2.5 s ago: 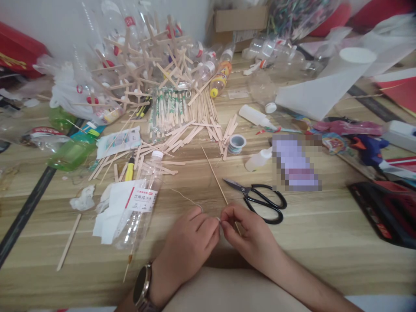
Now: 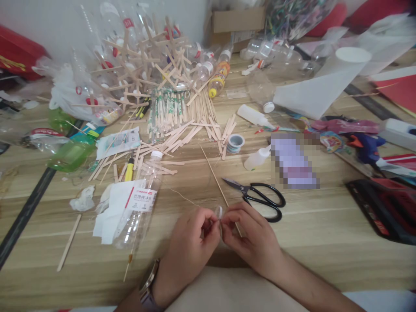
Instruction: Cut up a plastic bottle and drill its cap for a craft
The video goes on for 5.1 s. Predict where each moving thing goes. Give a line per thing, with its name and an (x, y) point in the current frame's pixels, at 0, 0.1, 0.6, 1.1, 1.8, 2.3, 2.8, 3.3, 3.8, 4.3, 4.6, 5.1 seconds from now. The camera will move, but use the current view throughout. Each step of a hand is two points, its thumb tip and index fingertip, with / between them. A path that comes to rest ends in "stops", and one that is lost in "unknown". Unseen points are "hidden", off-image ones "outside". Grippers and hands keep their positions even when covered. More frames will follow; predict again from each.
small white plastic ring: (219, 212) (220, 211) (216, 209) (214, 212) hidden hidden (218, 213) (221, 211) (222, 215) (224, 227) (221, 225) (220, 222)
left hand: (210, 222)/(215, 226) (211, 221)/(216, 224) (214, 221)/(218, 225) (211, 220)/(217, 221) (213, 222)/(217, 224) (214, 222)/(218, 224) (212, 221)/(216, 225) (215, 222)/(221, 223) (215, 220)/(224, 226) (220, 220)/(223, 225) (218, 218)/(220, 226) (218, 223)/(216, 231)
right hand: (227, 220)/(224, 227) (227, 219)/(224, 227) (226, 217)/(227, 225) (227, 216)/(222, 218) (227, 217)/(222, 224) (227, 219)/(224, 226) (227, 215)/(228, 220) (234, 212)/(238, 218) (225, 212)/(229, 218) (226, 210)/(230, 214) (226, 216)/(229, 220) (227, 219)/(238, 224)

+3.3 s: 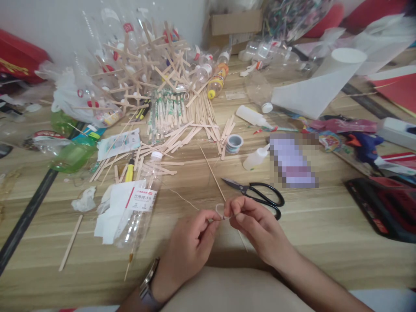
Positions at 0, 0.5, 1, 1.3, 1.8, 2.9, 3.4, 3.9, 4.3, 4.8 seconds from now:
small white plastic ring: (220, 211) (221, 214) (223, 226) (220, 224) (219, 221) (215, 211) (219, 215) (218, 214) stops
left hand: (214, 221)/(220, 222) (214, 219)/(223, 225) (219, 220)/(222, 225) (217, 218)/(219, 225) (217, 222)/(215, 230) (207, 216)/(210, 223) (210, 220)/(210, 229) (214, 219)/(216, 222) (213, 218)/(217, 220) (211, 223)/(215, 231)
right hand: (233, 211)/(236, 217) (223, 211)/(228, 217) (225, 209)/(228, 213) (225, 215)/(228, 219) (226, 218)/(236, 223) (217, 222)/(213, 229) (223, 228)/(219, 236) (222, 222)/(219, 228) (224, 222)/(219, 227) (225, 226)/(219, 230)

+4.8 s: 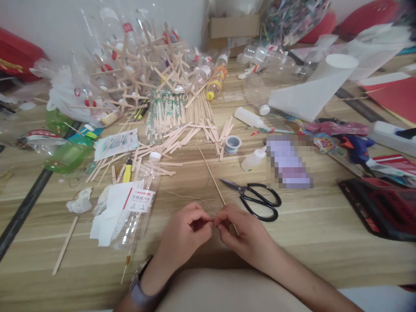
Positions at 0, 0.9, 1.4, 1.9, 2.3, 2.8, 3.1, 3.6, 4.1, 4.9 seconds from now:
small white plastic ring: (214, 213) (212, 212) (214, 212) (216, 212) (217, 214) (207, 202) (213, 205) (216, 209) (214, 217) (215, 224)
left hand: (210, 224)/(214, 232) (208, 220)/(214, 227) (209, 219)/(214, 226) (211, 217)/(216, 224) (211, 220)/(208, 231) (204, 206)/(204, 217) (208, 211)/(209, 220) (212, 217)/(215, 224) (207, 215)/(215, 216) (207, 216)/(212, 220)
right hand: (223, 226)/(217, 231) (219, 226)/(217, 230) (218, 224)/(217, 227) (217, 219)/(219, 223) (216, 226)/(219, 230) (223, 203)/(223, 205) (219, 218)/(216, 222) (220, 219)/(216, 223) (224, 214)/(221, 220) (220, 213)/(217, 220)

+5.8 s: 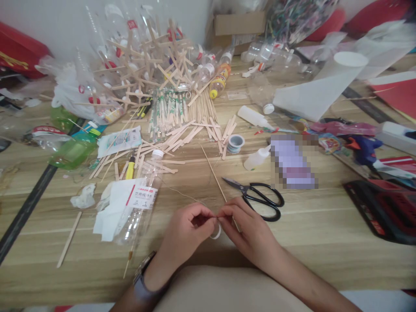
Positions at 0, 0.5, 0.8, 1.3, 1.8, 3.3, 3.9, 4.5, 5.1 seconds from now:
small white plastic ring: (216, 231) (216, 233) (217, 234) (220, 237) (219, 234) (220, 236) (221, 239) (224, 228) (217, 230)
thin tan string: (193, 198) (193, 198) (193, 198) (193, 200) (193, 198) (193, 199) (193, 200) (190, 206) (185, 206)
left hand: (213, 219)/(215, 224) (213, 218)/(214, 227) (212, 221)/(213, 228) (209, 223)/(212, 229) (209, 221)/(212, 228) (212, 221)/(214, 229) (211, 224)/(214, 231) (212, 224)/(211, 236) (215, 225)/(213, 230)
right hand: (223, 215)/(219, 222) (222, 217)/(219, 222) (222, 217)/(219, 224) (221, 217)/(220, 228) (219, 216)/(221, 227) (218, 219)/(220, 230) (221, 224)/(222, 231) (228, 229)/(232, 237) (226, 231)/(230, 238)

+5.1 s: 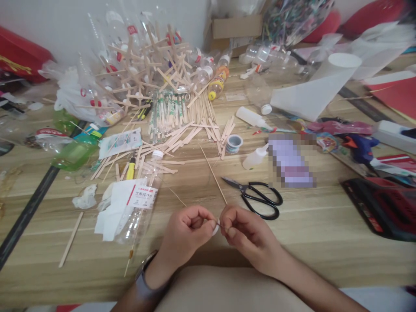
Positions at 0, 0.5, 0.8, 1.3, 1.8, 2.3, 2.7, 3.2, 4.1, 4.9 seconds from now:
small white plastic ring: (216, 228) (219, 214) (218, 213) (216, 209) (215, 208) (210, 205) (210, 201) (212, 204) stops
left hand: (214, 223)/(212, 229) (214, 218)/(216, 225) (214, 219)/(215, 221) (214, 217)/(217, 220) (215, 215)/(221, 220) (210, 213)/(218, 215) (209, 208)/(213, 212) (210, 212)/(216, 213) stops
right hand: (225, 229)/(228, 236) (225, 229)/(227, 237) (227, 225)/(227, 231) (226, 227)/(223, 231) (225, 226)/(223, 231) (224, 239)/(221, 241) (224, 213)/(223, 212) (224, 210)/(215, 212) (222, 214)/(217, 220) (222, 214)/(217, 219)

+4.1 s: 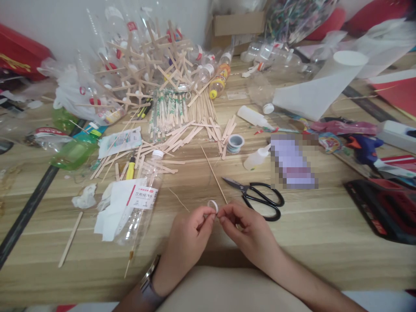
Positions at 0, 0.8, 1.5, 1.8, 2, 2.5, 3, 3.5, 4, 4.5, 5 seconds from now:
small white plastic ring: (213, 207) (214, 207) (213, 209) (212, 208) (212, 209) (212, 210) (213, 210) (216, 208) (223, 205) (225, 202) (223, 200)
thin tan string: (187, 208) (185, 208) (185, 208) (185, 208) (185, 208) (186, 209) (186, 209) (183, 206) (192, 203) (197, 213) (188, 201)
clear plastic bottle with red and white label: (140, 198) (140, 198) (140, 198) (140, 198) (140, 198) (140, 198) (140, 198) (140, 198) (140, 198) (141, 197) (152, 199)
left hand: (211, 215)/(217, 216) (211, 214)/(218, 215) (212, 214)/(217, 219) (212, 215)/(216, 219) (213, 216)/(217, 219) (212, 219)/(217, 221) (212, 219)/(219, 223) (211, 215)/(217, 219) (202, 236)/(208, 219) (150, 186)/(138, 180) (164, 188)/(163, 167)
right hand: (223, 215)/(218, 221) (223, 215)/(218, 220) (223, 216)/(218, 223) (224, 215)/(219, 221) (224, 215)/(219, 223) (225, 217)/(219, 225) (227, 219)/(220, 225) (223, 217)/(219, 220) (221, 210)/(220, 218) (225, 206)/(225, 215) (227, 202)/(222, 205)

